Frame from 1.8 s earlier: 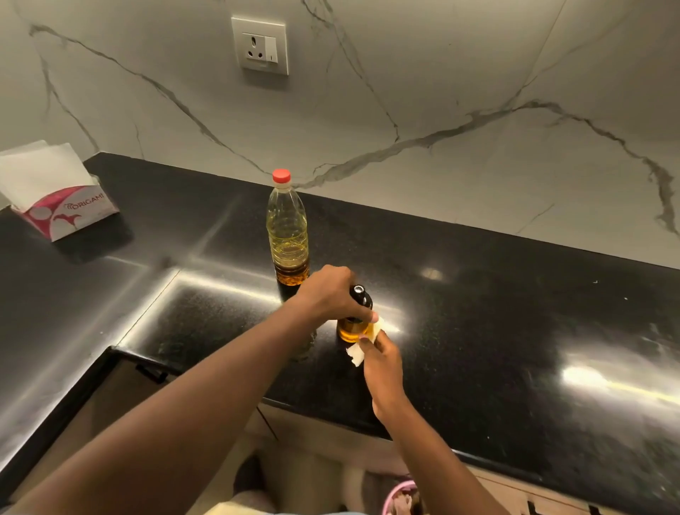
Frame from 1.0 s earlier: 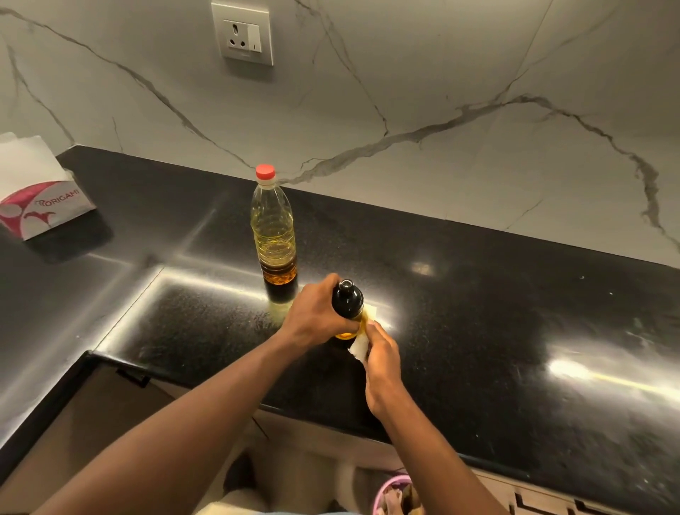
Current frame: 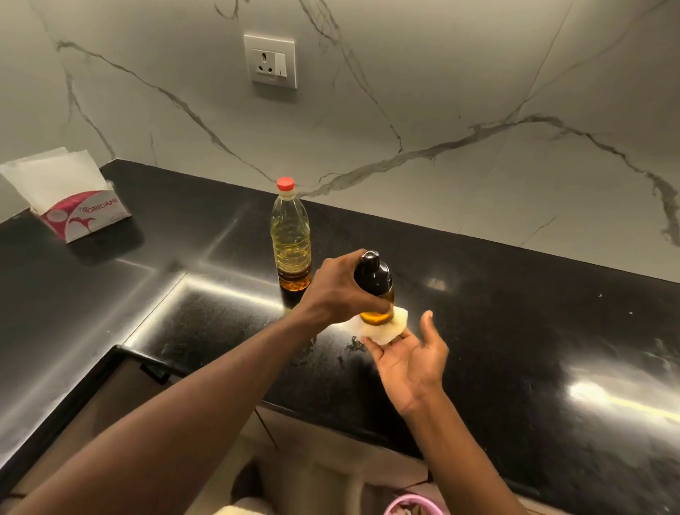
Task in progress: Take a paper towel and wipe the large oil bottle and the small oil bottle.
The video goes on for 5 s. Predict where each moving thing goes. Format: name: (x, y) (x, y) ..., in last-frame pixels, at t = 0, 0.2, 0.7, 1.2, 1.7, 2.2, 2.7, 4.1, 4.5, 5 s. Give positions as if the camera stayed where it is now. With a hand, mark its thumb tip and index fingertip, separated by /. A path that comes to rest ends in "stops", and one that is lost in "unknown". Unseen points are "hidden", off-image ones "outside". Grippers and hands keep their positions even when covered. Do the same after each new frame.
small oil bottle with black cap: (375, 289) (381, 296) (375, 292) (379, 302) (371, 292) (366, 294) (368, 292) (376, 288) (375, 290) (373, 296)
folded white paper towel: (382, 327) (392, 323) (391, 321) (392, 316) (393, 312) (377, 328) (376, 330) (377, 326) (384, 323) (378, 331)
left hand: (390, 306)/(380, 269) (396, 314)/(387, 278) (392, 311)/(380, 272) (393, 323)/(386, 282) (388, 310)/(375, 265) (384, 312)/(371, 269) (385, 311)/(372, 269) (396, 307)/(383, 265) (393, 307)/(380, 265) (390, 313)/(379, 273)
right hand: (427, 311)/(383, 311) (433, 295)/(382, 295) (436, 300)/(388, 299) (417, 283)/(365, 296) (430, 297)/(381, 298) (426, 303)/(373, 308) (431, 307)/(374, 309) (435, 302)/(374, 300) (435, 301)/(378, 302) (428, 308)/(374, 310)

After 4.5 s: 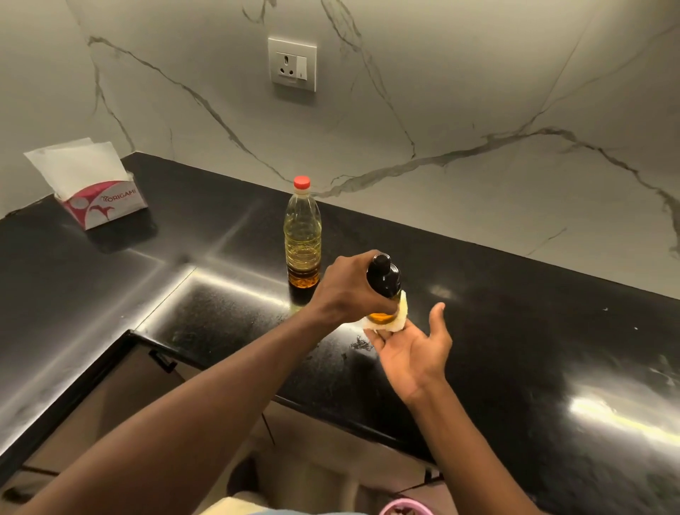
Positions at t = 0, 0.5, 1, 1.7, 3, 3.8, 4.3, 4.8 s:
small oil bottle with black cap: (384, 289) (381, 294) (371, 288) (374, 286) (376, 292) (378, 275) (369, 276) (367, 285)
folded white paper towel: (390, 322) (384, 329) (386, 328) (377, 326) (396, 333) (404, 306) (403, 299) (400, 303)
left hand: (400, 306)/(390, 266) (398, 312)/(388, 272) (387, 305)/(374, 266) (391, 302)/(379, 268) (391, 308)/(382, 268) (393, 288)/(381, 255) (379, 288)/(369, 260) (376, 294)/(366, 266)
right hand: (442, 302)/(386, 301) (434, 309)/(381, 309) (443, 316)/(386, 316) (433, 308)/(379, 309) (394, 325)/(391, 321) (407, 299)/(398, 295) (401, 294)/(400, 291) (393, 303)/(396, 296)

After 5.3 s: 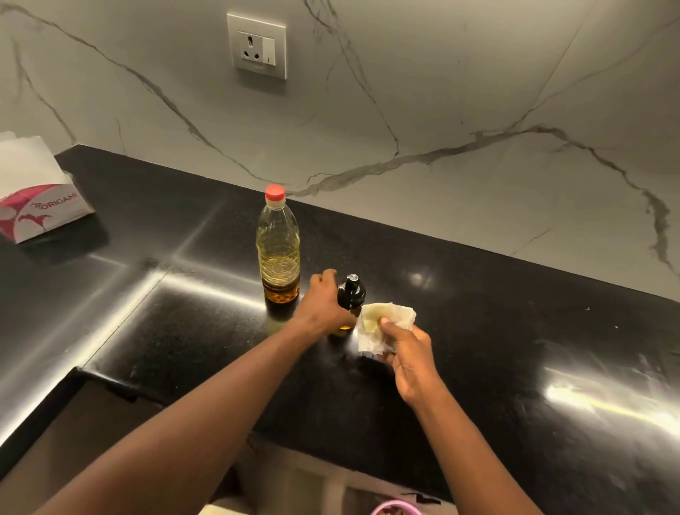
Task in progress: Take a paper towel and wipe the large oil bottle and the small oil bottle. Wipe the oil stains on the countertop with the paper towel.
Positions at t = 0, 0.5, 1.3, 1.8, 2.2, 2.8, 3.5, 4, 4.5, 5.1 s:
folded white paper towel: (384, 327) (362, 367) (354, 422) (344, 419) (368, 373) (317, 356) (304, 366) (292, 336) (273, 335) (264, 366)
left hand: (355, 322)/(333, 274) (355, 355)/(355, 353) (344, 421)/(335, 404) (336, 421)/(334, 407) (296, 387)/(284, 355) (261, 356)/(238, 325) (241, 331)/(224, 304) (238, 331)/(221, 303) stops
right hand: (379, 324)/(380, 318) (359, 361)/(358, 351) (369, 422)/(375, 408) (346, 445)/(343, 414) (375, 389)/(368, 363) (314, 372)/(312, 363) (283, 388)/(295, 353) (266, 358)/(282, 327) (246, 359)/(264, 325) (244, 400)/(256, 356)

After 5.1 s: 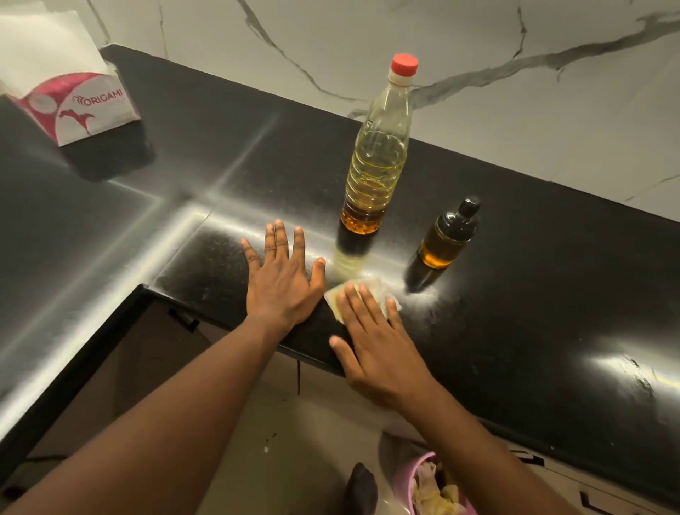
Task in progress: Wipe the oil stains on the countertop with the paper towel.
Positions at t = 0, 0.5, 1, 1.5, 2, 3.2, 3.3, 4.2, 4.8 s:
folded white paper towel: (356, 299) (359, 301) (407, 330) (412, 337) (440, 342) (477, 352) (504, 365) (519, 410) (488, 353)
left hand: (320, 259)/(296, 224) (321, 258)/(297, 224) (337, 280)/(320, 240) (346, 294)/(327, 252) (356, 303)/(341, 261) (425, 329)/(408, 278) (454, 349)/(439, 295) (461, 349)/(440, 297) (402, 301)/(372, 257)
right hand: (336, 335)/(344, 289) (342, 339)/(350, 290) (378, 369)/(397, 318) (374, 375)/(397, 322) (406, 381)/(428, 330) (453, 391)/(459, 341) (486, 401)/(490, 353) (505, 464)/(494, 389) (459, 391)/(467, 334)

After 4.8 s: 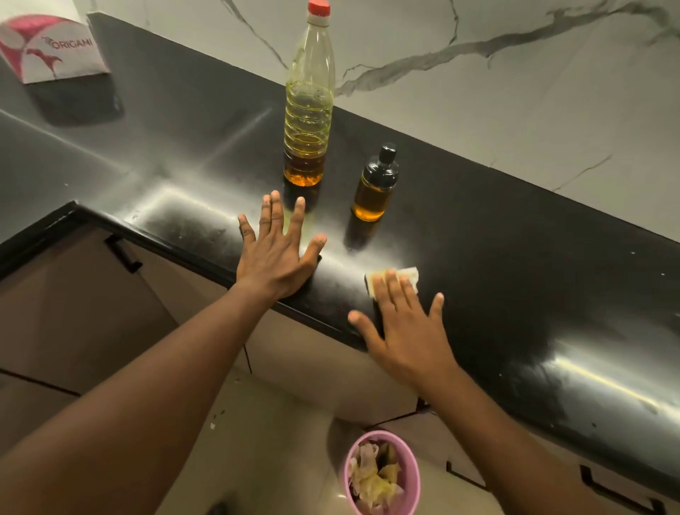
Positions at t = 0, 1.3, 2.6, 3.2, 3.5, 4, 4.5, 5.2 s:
folded white paper towel: (392, 284) (320, 216) (257, 223) (246, 181) (241, 190) (249, 236) (253, 259) (359, 325)
left hand: (320, 235)/(298, 195) (253, 200)/(234, 169) (224, 199)/(215, 171) (214, 191)/(208, 167) (210, 188)/(204, 163) (216, 197)/(207, 168) (208, 214)/(203, 179) (263, 246)/(259, 208)
right hand: (358, 311)/(380, 272) (289, 233)/(314, 209) (237, 249)/(252, 217) (228, 197)/(240, 176) (231, 208)/(238, 184) (238, 265)/(246, 233) (222, 299)/(246, 253) (332, 383)/(351, 329)

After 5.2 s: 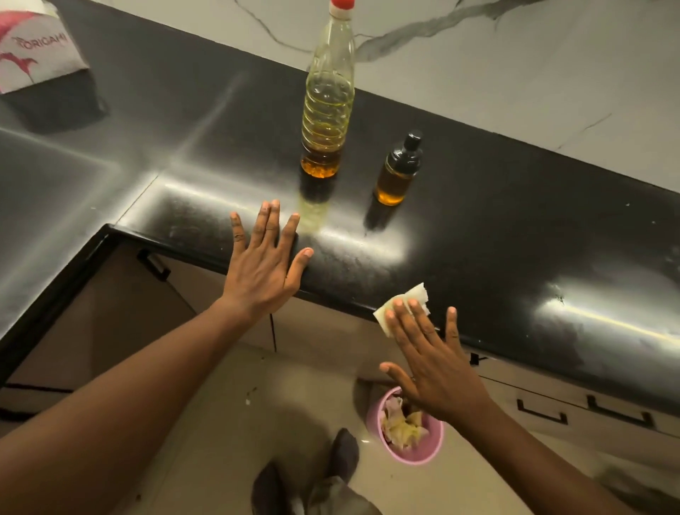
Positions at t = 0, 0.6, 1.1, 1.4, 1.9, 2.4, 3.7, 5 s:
folded white paper towel: (402, 309) (404, 287) (378, 301) (371, 258) (409, 270) (408, 269) (314, 221) (329, 204)
left hand: (306, 249)/(292, 210) (319, 254)/(303, 212) (352, 262)/(334, 221) (353, 267)/(342, 226) (385, 257)/(369, 215) (381, 256)/(367, 217) (279, 217)/(259, 184) (274, 215)/(258, 185)
right hand: (386, 363)/(394, 313) (375, 326)/(397, 283) (351, 342)/(369, 293) (343, 287)/(359, 251) (383, 303)/(395, 263) (385, 297)/(393, 261) (287, 255)/(305, 218) (313, 225)/(321, 196)

